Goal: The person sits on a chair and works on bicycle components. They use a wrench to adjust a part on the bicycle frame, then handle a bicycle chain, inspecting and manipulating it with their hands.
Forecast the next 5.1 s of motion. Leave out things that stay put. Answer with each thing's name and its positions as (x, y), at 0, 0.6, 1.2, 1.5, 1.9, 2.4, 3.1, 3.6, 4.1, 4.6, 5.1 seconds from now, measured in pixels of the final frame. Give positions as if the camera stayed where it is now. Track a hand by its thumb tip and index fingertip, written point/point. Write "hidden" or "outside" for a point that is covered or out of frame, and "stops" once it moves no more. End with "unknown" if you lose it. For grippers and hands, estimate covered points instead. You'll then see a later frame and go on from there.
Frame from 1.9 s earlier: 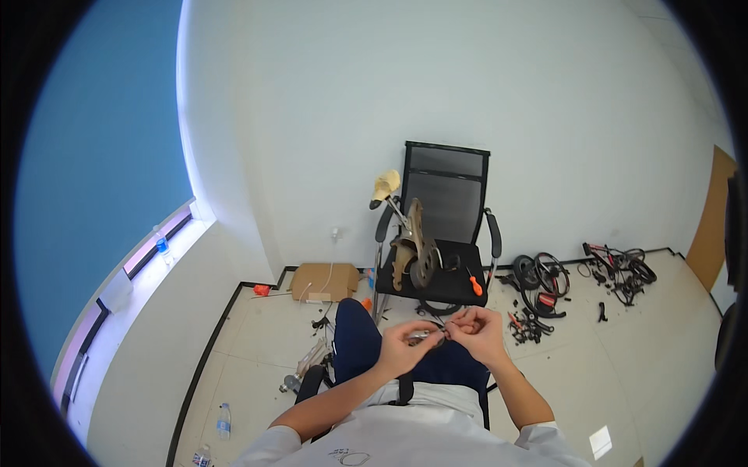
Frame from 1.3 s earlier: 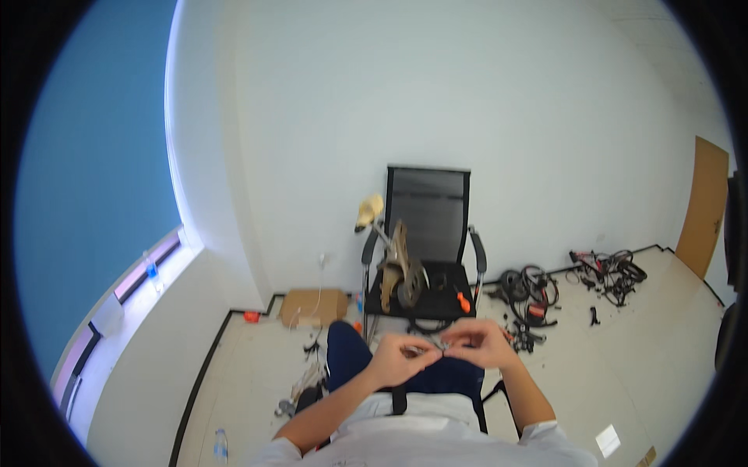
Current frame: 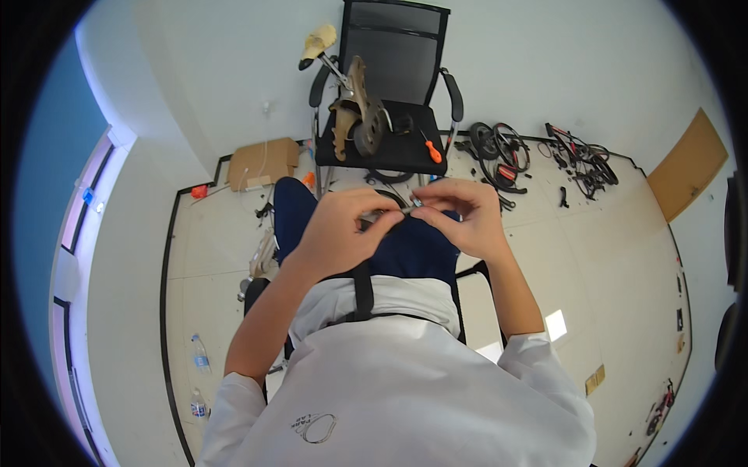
small silver metal tool: (413, 204) (413, 207) (404, 219) (386, 221) (393, 215) (400, 214) (396, 217) (418, 204) (398, 147) hidden hidden
gold bicycle fork with grey tube: (259, 259) (259, 259) (259, 259) (259, 259) (259, 259) (259, 259) (259, 259) (259, 259) (259, 259) (253, 263) (239, 253)
left hand: (397, 218)/(397, 211) (403, 218)/(401, 216) (404, 224)/(399, 214) (395, 225)/(395, 213) (407, 213)/(396, 216) (409, 217)/(398, 214) (405, 223)/(397, 220) (354, 225)/(351, 227) (285, 242)/(283, 247) (274, 263)/(267, 256) (245, 258)/(238, 259)
right hand: (422, 213)/(419, 195) (419, 211)/(422, 202) (414, 229)/(417, 214) (417, 218)/(418, 210) (434, 203)/(432, 198) (435, 202)/(430, 188) (426, 208)/(423, 204) (436, 214)/(435, 216) (422, 151)/(421, 153) (428, 142)/(430, 143) (425, 143)/(428, 143)

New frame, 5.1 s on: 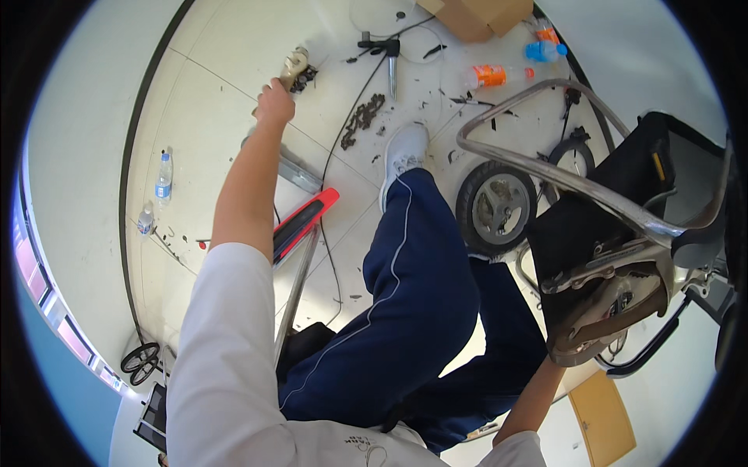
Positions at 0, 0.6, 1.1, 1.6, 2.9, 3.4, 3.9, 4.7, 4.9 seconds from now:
dark bicycle chain: (362, 119) (363, 116) (366, 132) (324, 225) (237, 405) (236, 377) (272, 371) (278, 407) (280, 407)
left hand: (286, 94)/(276, 84) (352, 143)/(339, 143) (363, 153)/(350, 164) (316, 182)/(297, 194) (138, 357)/(181, 353) (219, 346)/(235, 322) (139, 378)/(210, 380) (269, 372)/(257, 356) (266, 371)/(252, 356)
right hand: (597, 303)/(598, 299) (599, 301)/(601, 297) (595, 300)/(597, 296) (593, 310)/(596, 301) (282, 361)/(277, 339) (265, 374)/(267, 347) (308, 366)/(313, 347) (306, 403)/(311, 386) (300, 403)/(309, 379)

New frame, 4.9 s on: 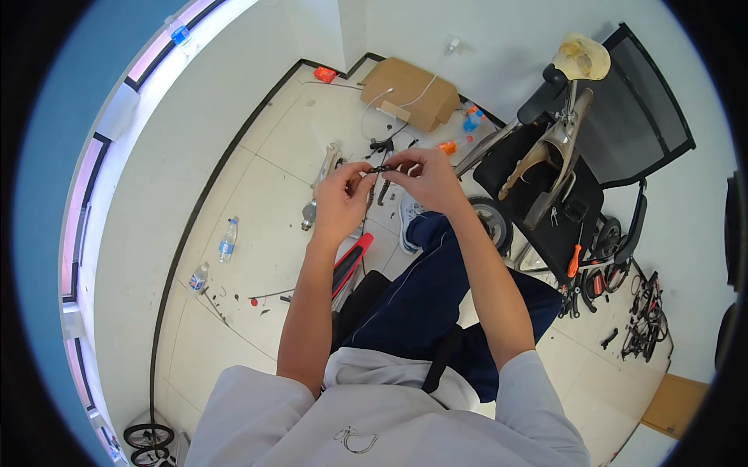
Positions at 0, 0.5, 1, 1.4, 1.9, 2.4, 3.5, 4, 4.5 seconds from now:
dark bicycle chain: (380, 173) (364, 169) (323, 163) (368, 176) (377, 186) (359, 190) (370, 193) (356, 215) (384, 193)
left hand: (371, 176)/(367, 169) (358, 175)/(356, 167) (340, 162)/(333, 155) (356, 170)/(355, 163) (368, 172)/(364, 165) (351, 170)/(348, 162) (353, 174)/(349, 163) (331, 161)/(330, 155) (348, 176)/(345, 173)
right hand: (387, 175)/(390, 168) (385, 173)/(388, 161) (341, 108)/(345, 101) (372, 196)/(375, 187) (370, 217)/(373, 199) (377, 218)/(379, 211) (379, 229)/(386, 224) (382, 224)/(386, 220) (425, 165)/(427, 161)

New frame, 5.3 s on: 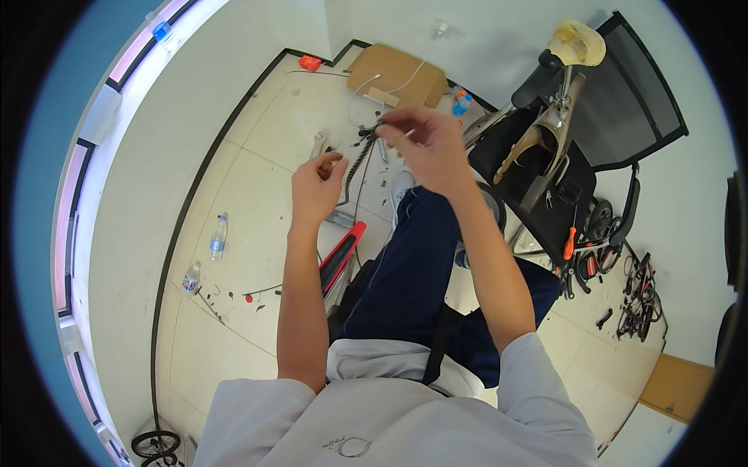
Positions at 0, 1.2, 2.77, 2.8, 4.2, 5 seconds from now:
dark bicycle chain: (359, 161) (376, 142) (379, 152) (383, 153) (382, 158) (371, 161)
left hand: (341, 169)/(339, 165) (372, 161)/(373, 151) (376, 168)/(376, 153) (378, 168)/(379, 154) (381, 166)/(377, 151) (373, 168)/(375, 145)
right hand: (383, 131)/(384, 123) (376, 147)/(378, 137) (391, 159)/(390, 143) (392, 159)/(392, 144) (395, 167)/(392, 150) (378, 160)/(373, 153)

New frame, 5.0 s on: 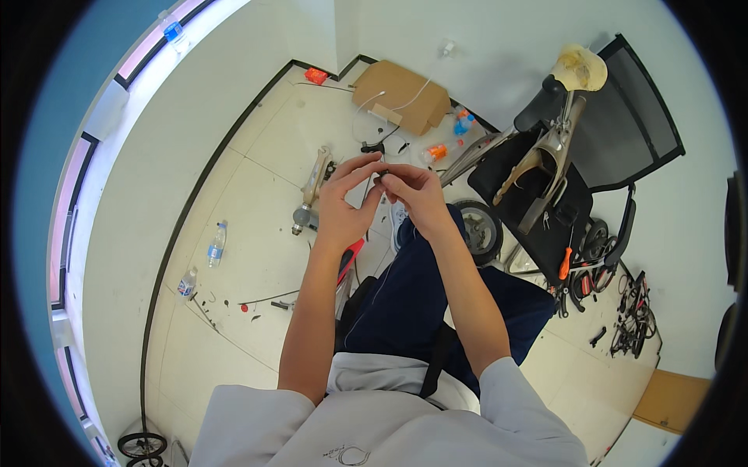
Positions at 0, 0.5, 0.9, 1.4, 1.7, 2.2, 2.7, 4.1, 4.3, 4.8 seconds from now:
dark bicycle chain: (379, 179) (392, 157) (380, 166) (395, 172) (403, 161) (390, 169) (387, 167) (382, 180) (386, 182) (406, 159)
left hand: (380, 186)/(384, 163) (385, 183)/(388, 175) (378, 172)/(384, 178) (398, 187)/(395, 178) (399, 183)/(394, 162) (385, 181)/(385, 168) (380, 179)/(381, 163) (381, 195)/(382, 162) (389, 196)/(388, 164) (389, 189)/(391, 184)
right hand: (385, 178)/(380, 171) (390, 168)/(394, 144) (380, 178)/(388, 152) (403, 171)/(397, 165) (404, 170)/(401, 155) (388, 180)/(388, 153) (385, 183)/(387, 161) (392, 182)/(381, 180) (393, 184)/(382, 178) (406, 175)/(404, 143)

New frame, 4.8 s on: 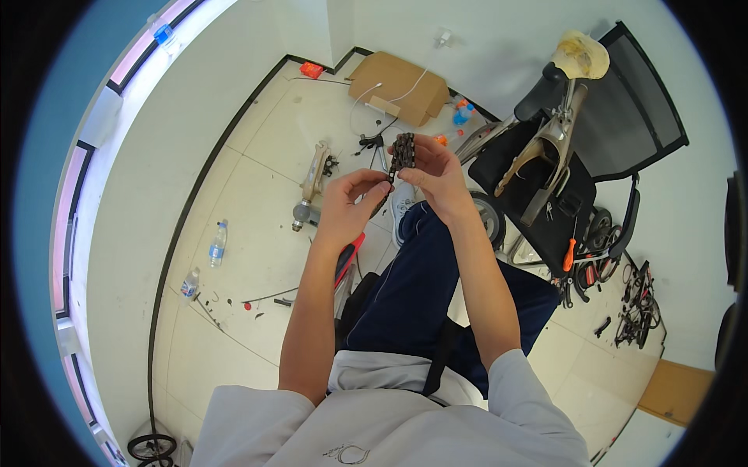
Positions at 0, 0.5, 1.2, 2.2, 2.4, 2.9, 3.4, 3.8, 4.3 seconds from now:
dark bicycle chain: (402, 154) (386, 163) (389, 161) (387, 176) (387, 171) (392, 189) (399, 171) (393, 174) (396, 190)
left hand: (385, 186)/(388, 181) (380, 170)/(384, 177) (393, 182)/(386, 172) (385, 189)/(375, 179) (387, 187)/(377, 178) (388, 198)/(386, 186) (384, 185)/(380, 172) (383, 183)/(382, 175) (387, 193)/(385, 182)
right hand: (402, 172)/(400, 138) (392, 176)/(387, 157) (393, 157)/(394, 153) (398, 178)/(397, 166) (400, 176)/(401, 164) (396, 191)/(394, 180) (412, 163)/(411, 155) (407, 169)/(405, 161) (401, 191)/(397, 177)

